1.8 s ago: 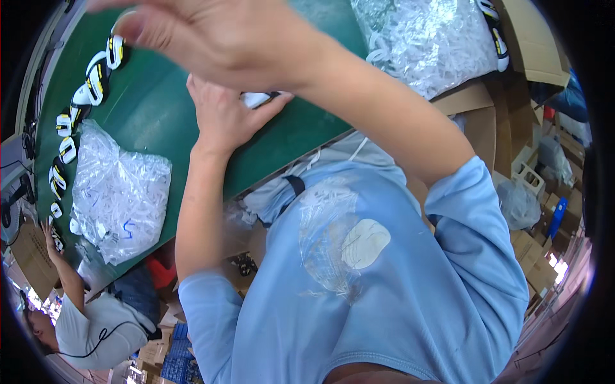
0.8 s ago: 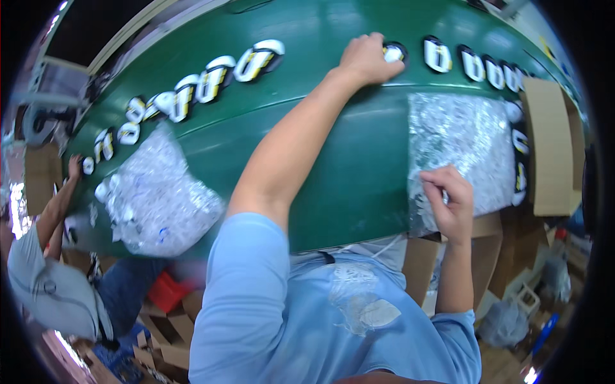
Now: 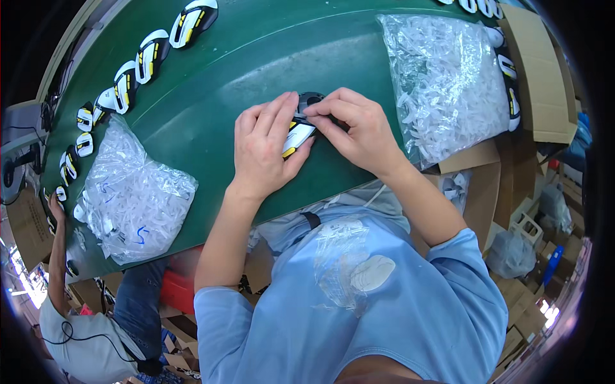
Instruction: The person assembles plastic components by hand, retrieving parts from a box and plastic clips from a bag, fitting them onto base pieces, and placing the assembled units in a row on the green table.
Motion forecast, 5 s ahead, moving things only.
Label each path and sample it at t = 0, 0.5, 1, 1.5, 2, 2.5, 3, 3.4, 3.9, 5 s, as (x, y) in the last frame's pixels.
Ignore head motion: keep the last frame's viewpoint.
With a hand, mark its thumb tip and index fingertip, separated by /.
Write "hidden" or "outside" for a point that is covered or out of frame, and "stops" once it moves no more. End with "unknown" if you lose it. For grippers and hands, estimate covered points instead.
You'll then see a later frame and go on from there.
white, black and yellow mouse shell: (299, 125) (296, 122) (220, 97) (224, 103) (284, 120) (313, 130) (309, 121) (313, 130) (323, 130) (306, 138)
white rounded plastic cover: hidden hidden hidden hidden (445, 147) (335, 117) (329, 113) (332, 124) (342, 124) hidden
left hand: (307, 138)/(295, 93) (302, 133)/(301, 93) (276, 119)/(272, 82) (272, 123)/(264, 81) (305, 137)/(300, 93) (320, 145)/(314, 101) (322, 141)/(313, 99) (318, 144)/(310, 102) (326, 145)/(317, 98) (324, 144)/(320, 107)
right hand: (318, 116)/(312, 110) (326, 156)/(309, 119) (378, 186)/(381, 176) (422, 199)/(427, 198) (459, 158)/(462, 144) (346, 125)/(339, 108) (340, 131)/(333, 110) (337, 140)/(322, 107) (342, 142)/(330, 108) (261, 61)/(253, 36)

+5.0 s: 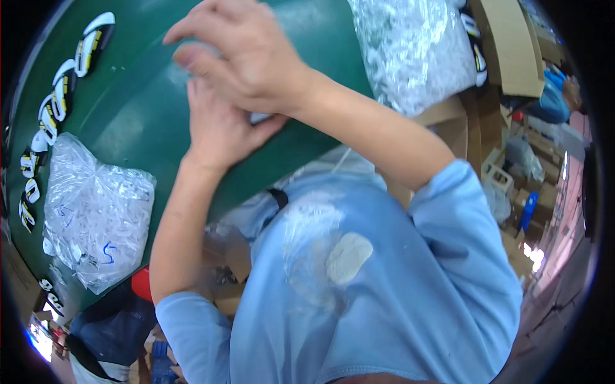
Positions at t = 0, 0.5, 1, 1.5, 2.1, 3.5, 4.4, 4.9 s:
white, black and yellow mouse shell: (256, 115) (262, 107) (295, 151) (309, 157) (247, 95) (109, 6) stops
white, black and yellow mouse shell: hidden hidden hidden hidden hidden outside (260, 66) (244, 80)
white rounded plastic cover: hidden (284, 90) (320, 107) (334, 111) (264, 81) outside stops
translucent plastic clip: hidden hidden hidden hidden hidden hidden (288, 58) (257, 66)
left hand: (276, 117)/(266, 80) (274, 110)/(273, 100) (239, 105)/(313, 124) (249, 111)/(323, 122) (264, 108)/(228, 58) outside (281, 76)/(282, 75) (267, 107)/(232, 64)
right hand: (195, 34)/(185, 9) (305, 141)/(281, 74) (328, 196)/(281, 108) (337, 185)/(293, 115) (271, 95)/(261, 60) (390, 30)/(388, 22) (295, 72)/(288, 44) (286, 70)/(279, 58)

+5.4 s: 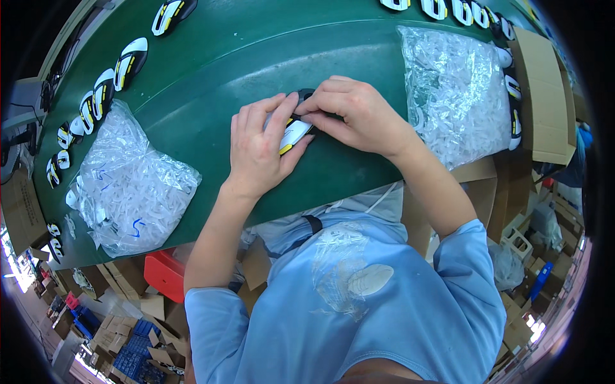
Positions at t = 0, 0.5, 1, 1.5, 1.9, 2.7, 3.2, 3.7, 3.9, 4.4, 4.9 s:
white, black and yellow mouse shell: (294, 125) (297, 120) (296, 122) (297, 122) (279, 109) (258, 97) (294, 107) (306, 118) (313, 118) stops
white rounded plastic cover: hidden hidden hidden hidden hidden hidden (459, 181) (335, 114) (342, 115) (334, 112) (333, 116)
left hand: (303, 136)/(296, 95) (300, 131)/(294, 93) (301, 132)/(292, 95) (300, 131)/(293, 95) (287, 126)/(278, 84) (268, 106)/(262, 71) (289, 121)/(298, 76) (306, 136)/(305, 88) (310, 137)/(307, 89) stops
right hand: (312, 121)/(305, 111) (327, 163)/(306, 132) (316, 135)/(309, 118) (322, 158)/(301, 127) (291, 162)/(283, 126) (412, 180)/(416, 175) (464, 189)/(468, 181) (330, 96)/(326, 79) (346, 129)/(333, 97) (337, 132)/(327, 98) (333, 133)/(325, 95)

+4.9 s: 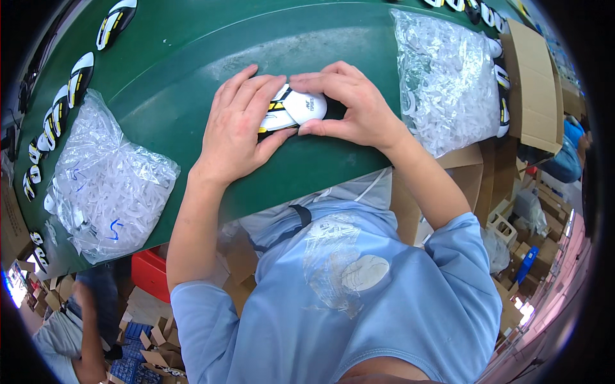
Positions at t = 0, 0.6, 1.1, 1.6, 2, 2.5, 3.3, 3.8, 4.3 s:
white, black and yellow mouse shell: (285, 109) (289, 106) (288, 103) (285, 103) (248, 65) (207, 27) (151, 8) stops
white, black and yellow mouse shell: outside outside outside outside outside outside (284, 46) (292, 93) (281, 88)
white rounded plastic cover: (307, 106) (312, 100) (309, 99) (303, 99) (263, 58) (219, 17) outside stops
translucent plastic clip: hidden hidden hidden hidden hidden hidden hidden (373, 81) (318, 159)
left hand: (284, 127)/(282, 80) (285, 126)/(284, 79) (287, 123)/(283, 75) (305, 118)/(292, 78) (303, 120)/(294, 81) (228, 30)/(213, 1) (276, 55)/(275, 8) (313, 112)/(298, 70) (312, 165)/(304, 158)
right hand: (307, 124)/(298, 84) (310, 126)/(303, 83) (315, 113)/(310, 90) (314, 109)/(305, 87) (210, 31)/outside (470, 71)/(466, 58) (394, 84)/(399, 79) (386, 67)/(388, 47) (329, 152)/(324, 141)

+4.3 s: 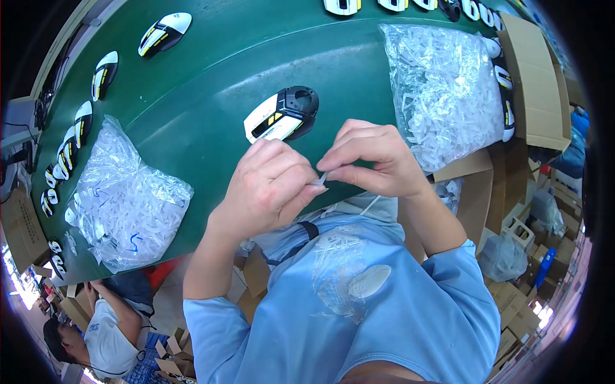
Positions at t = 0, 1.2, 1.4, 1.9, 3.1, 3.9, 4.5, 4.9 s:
white, black and yellow mouse shell: (282, 115) (274, 112) (275, 105) (266, 103) (308, 112) (308, 113) (305, 127) (310, 113)
white rounded plastic cover: hidden hidden hidden hidden (328, 100) (324, 103) (328, 109) (330, 112)
left hand: (316, 185)/(307, 179) (275, 116)/(273, 84) (271, 109)/(267, 77) (265, 104)/(263, 74) (313, 130)/(302, 86) (317, 133)/(305, 87) (323, 128)/(307, 86) (320, 129)/(301, 87)
right hand: (330, 173)/(324, 163) (296, 180)/(289, 146) (422, 183)/(423, 180) (410, 178)/(415, 168) (339, 120)/(327, 95) (343, 122)/(329, 95) (230, 59)/(223, 20) (243, 75)/(249, 39)

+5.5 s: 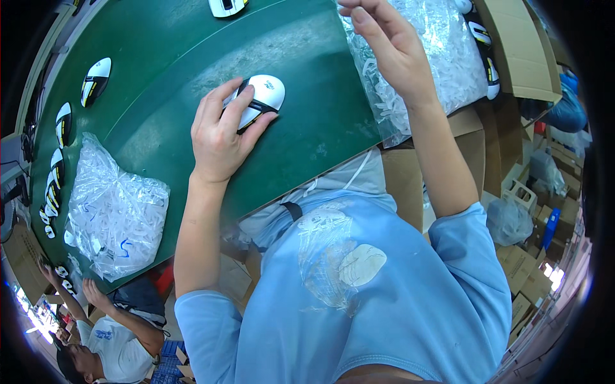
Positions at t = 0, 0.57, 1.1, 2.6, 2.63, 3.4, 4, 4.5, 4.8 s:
white, black and yellow mouse shell: (250, 103) (257, 97) (262, 92) (112, 67) stops
white, black and yellow mouse shell: (228, 6) (228, 6) (228, 6) (249, 90) (249, 91) (244, 89) (246, 95) (218, 85) (217, 84)
white rounded plastic cover: (267, 91) (269, 89) (270, 88) (116, 51) stops
translucent plastic clip: hidden hidden hidden hidden hidden (268, 114) (251, 89) hidden hidden
left hand: (268, 112)/(252, 87) (259, 122)/(250, 89) (251, 136)/(244, 104) (248, 104)/(228, 66) (249, 103)/(227, 67) (274, 134)/(283, 125) (260, 106)/(247, 73) (221, 92)/(212, 65) (219, 85)/(211, 58)
right hand: (351, 13)/(338, 5) (168, 113)/(170, 84) (166, 149)/(200, 120) (386, 6)/(385, 6) (379, 7)/(379, 6) (286, 132)/(286, 113) (271, 96)/(257, 86) (346, 137)/(347, 130) (427, 168)/(431, 166)

